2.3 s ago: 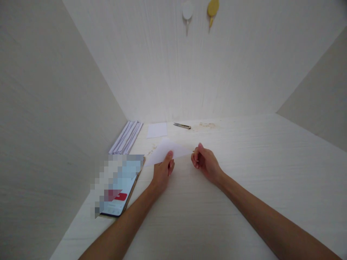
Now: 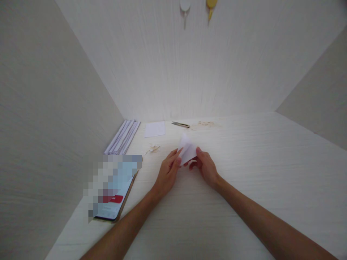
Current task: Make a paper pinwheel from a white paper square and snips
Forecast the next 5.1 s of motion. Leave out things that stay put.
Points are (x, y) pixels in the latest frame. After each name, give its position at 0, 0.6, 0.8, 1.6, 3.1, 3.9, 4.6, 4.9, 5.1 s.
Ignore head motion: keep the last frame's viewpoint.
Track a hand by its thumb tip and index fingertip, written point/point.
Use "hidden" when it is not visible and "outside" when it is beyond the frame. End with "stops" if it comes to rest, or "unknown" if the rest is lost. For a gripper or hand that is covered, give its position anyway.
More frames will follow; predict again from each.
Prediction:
white paper square: (186, 150) (179, 152) (179, 152) (187, 160) (191, 156) (176, 159) (179, 161) (188, 169) (189, 166)
left hand: (182, 157)/(188, 152) (169, 150)/(175, 161) (172, 150)/(175, 163) (183, 160)/(182, 162) (179, 156)/(169, 169) (176, 152)/(182, 154) (182, 159)/(184, 154) (188, 169)/(191, 165) (190, 167)/(191, 162)
right hand: (196, 147)/(186, 160) (184, 156)/(188, 166) (184, 158)/(188, 165) (197, 146)/(201, 153) (198, 142)/(198, 148) (181, 170)/(176, 145) (184, 167)/(179, 145) (185, 160)/(176, 156) (183, 162)/(176, 156)

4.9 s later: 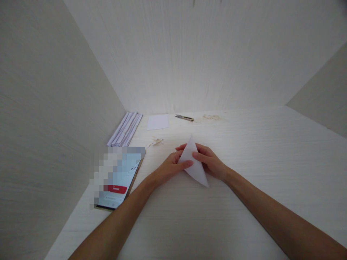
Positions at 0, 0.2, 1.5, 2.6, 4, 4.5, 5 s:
white paper square: (193, 162) (194, 159) (202, 154) (195, 152) (193, 139) (188, 145) (188, 146)
left hand: (193, 162)/(196, 158) (195, 160)/(196, 155) (206, 168)/(204, 171) (191, 162)/(187, 164) (184, 150)/(182, 153) (186, 150)/(186, 149) (186, 152)/(185, 153)
right hand: (191, 153)/(181, 149) (188, 155)/(180, 149) (202, 138)/(209, 129) (202, 145)/(206, 145) (201, 138)/(200, 137) (195, 142)/(194, 143) (193, 143)/(194, 143)

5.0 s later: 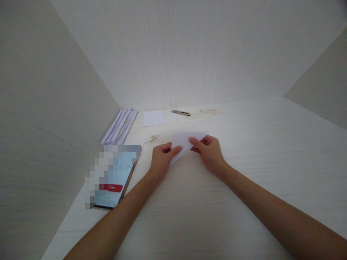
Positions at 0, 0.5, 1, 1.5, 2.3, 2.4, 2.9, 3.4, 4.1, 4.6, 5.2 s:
white paper square: (184, 141) (182, 141) (182, 141) (182, 141) (182, 142) (182, 142) (182, 143) (183, 143) (174, 138) stops
left hand: (182, 148)/(181, 148) (180, 146)/(179, 147) (181, 147)/(178, 149) (181, 147)/(175, 145) (183, 149)/(170, 141) (183, 148)/(170, 141) (184, 149)/(172, 142) (184, 149)/(174, 143) (175, 141)/(164, 140) stops
right hand: (189, 138)/(190, 138) (197, 134)/(194, 132) (198, 133)/(197, 135) (198, 133)/(198, 136) (199, 132)/(196, 133) (200, 131)/(196, 132) (200, 131)/(198, 133) (203, 128)/(198, 133) (172, 162)/(175, 159) (172, 162)/(173, 160) (171, 165)/(173, 159)

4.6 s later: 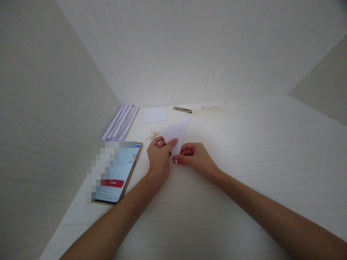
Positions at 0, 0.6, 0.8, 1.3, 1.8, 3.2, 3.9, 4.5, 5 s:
white paper square: (176, 134) (176, 135) (176, 135) (176, 135) (177, 135) (185, 141) (183, 140) stops
left hand: (178, 139)/(166, 136) (178, 139)/(166, 137) (178, 139)/(166, 137) (178, 139)/(167, 137) (179, 139)/(168, 137) (186, 145)/(176, 138) (183, 143)/(174, 138) stops
right hand: (174, 159)/(175, 157) (173, 162)/(175, 156) (173, 163)/(174, 157) (174, 164)/(175, 157) (172, 161)/(177, 158) (198, 129)/(198, 134) (190, 137)/(192, 139) (186, 143)/(187, 138) (185, 143)/(186, 138)

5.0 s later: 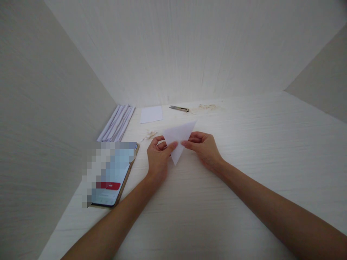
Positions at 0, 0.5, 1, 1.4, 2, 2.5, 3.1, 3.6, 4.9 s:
white paper square: (178, 138) (177, 135) (182, 132) (183, 131) (183, 130) (182, 131) (189, 129) (181, 134) (176, 138)
left hand: (178, 141)/(168, 137) (177, 139)/(168, 136) (184, 144)/(176, 139) (189, 148)/(184, 145) (180, 143)/(177, 143) (179, 139)/(178, 143) (159, 134)/(158, 139) (183, 142)/(186, 158) (172, 138)/(172, 158)
right hand: (182, 143)/(183, 138) (180, 146)/(181, 137) (182, 141)/(184, 133) (184, 140)/(187, 136) (187, 135)/(189, 138) (182, 140)/(186, 145) (189, 136)/(193, 139) (184, 141)/(188, 150) (187, 139)/(195, 147)

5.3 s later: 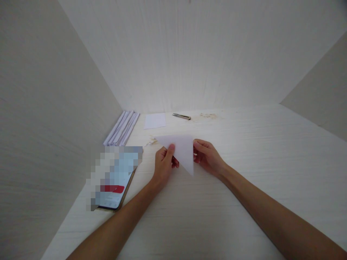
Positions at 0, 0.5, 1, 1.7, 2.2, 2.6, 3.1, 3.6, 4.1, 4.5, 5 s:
white paper square: (182, 149) (186, 149) (189, 151) (190, 147) (181, 143) (180, 142) (181, 146) (188, 165) (200, 158) (188, 145) (190, 143)
small metal thread snips: (182, 116) (182, 116) (182, 116) (182, 116) (182, 116) (179, 116) (177, 114) (204, 143) (221, 155) (218, 161) (214, 171)
left hand: (175, 143)/(175, 156) (178, 145)/(179, 151) (200, 170)/(184, 141) (190, 157)/(188, 142) (176, 145)/(167, 138) (174, 144)/(168, 143) (171, 141)/(171, 147) (187, 152)/(183, 151) (202, 155)/(197, 151) (193, 153)/(191, 159) (193, 152)/(192, 151)
right hand: (192, 142)/(194, 151) (184, 155)/(185, 156) (189, 157)/(193, 160) (186, 154)/(186, 158) (199, 132)/(198, 135) (181, 116)/(182, 115) (184, 116)/(182, 119) (200, 140)/(204, 142) (207, 159)/(213, 166) (215, 153)/(205, 158) (208, 162)/(207, 176)

